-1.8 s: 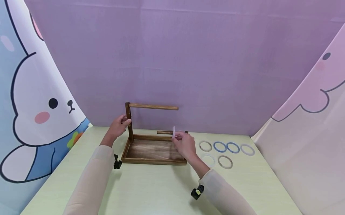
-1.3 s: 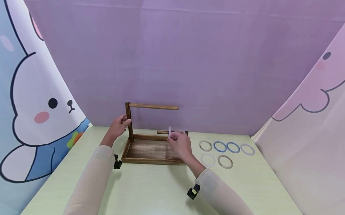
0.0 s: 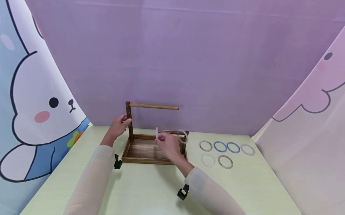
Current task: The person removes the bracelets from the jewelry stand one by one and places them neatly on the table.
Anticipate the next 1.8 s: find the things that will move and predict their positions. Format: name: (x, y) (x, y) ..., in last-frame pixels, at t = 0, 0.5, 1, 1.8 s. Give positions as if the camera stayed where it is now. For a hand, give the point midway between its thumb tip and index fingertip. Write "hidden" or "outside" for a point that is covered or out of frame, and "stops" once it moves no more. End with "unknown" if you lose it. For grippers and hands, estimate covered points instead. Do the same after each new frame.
pale pinkish-white bangle: hidden (156, 135) (156, 140) (164, 145)

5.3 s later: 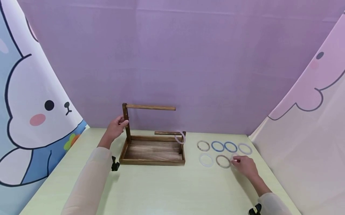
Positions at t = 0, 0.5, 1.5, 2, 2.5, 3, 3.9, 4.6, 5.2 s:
left hand: (126, 118) (126, 117) (126, 117) (126, 118) (125, 121) (126, 126) (127, 130) stops
right hand: (231, 161) (234, 165) (234, 165) (233, 164) (223, 154) (201, 149) (182, 141) stops

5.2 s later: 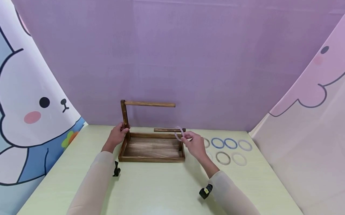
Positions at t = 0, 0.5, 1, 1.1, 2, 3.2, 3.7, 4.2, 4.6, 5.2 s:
translucent lilac-pink bangle: (180, 134) (179, 132) (178, 132) (178, 132) (171, 132) (161, 133) (156, 132) (154, 133) (156, 135) (161, 139)
right hand: (181, 137) (180, 136) (179, 136) (178, 136) (172, 136) (161, 136) (157, 136) (155, 137) (157, 139) (162, 144)

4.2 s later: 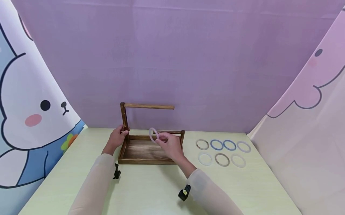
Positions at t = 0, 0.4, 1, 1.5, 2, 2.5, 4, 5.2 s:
translucent lilac-pink bangle: (154, 135) (156, 137) (161, 141) (166, 144) (175, 146) (179, 147) (196, 151) (210, 154)
right hand: (154, 139) (156, 141) (162, 145) (166, 149) (174, 150) (178, 152) (194, 156) (207, 158)

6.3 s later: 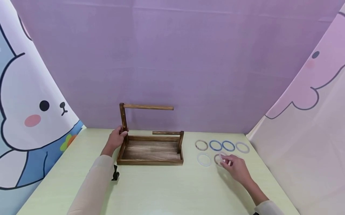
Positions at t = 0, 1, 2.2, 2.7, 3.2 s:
translucent lilac-pink bangle: (223, 158) (237, 160) (250, 161) stops
right hand: (220, 161) (234, 163) (246, 163) stops

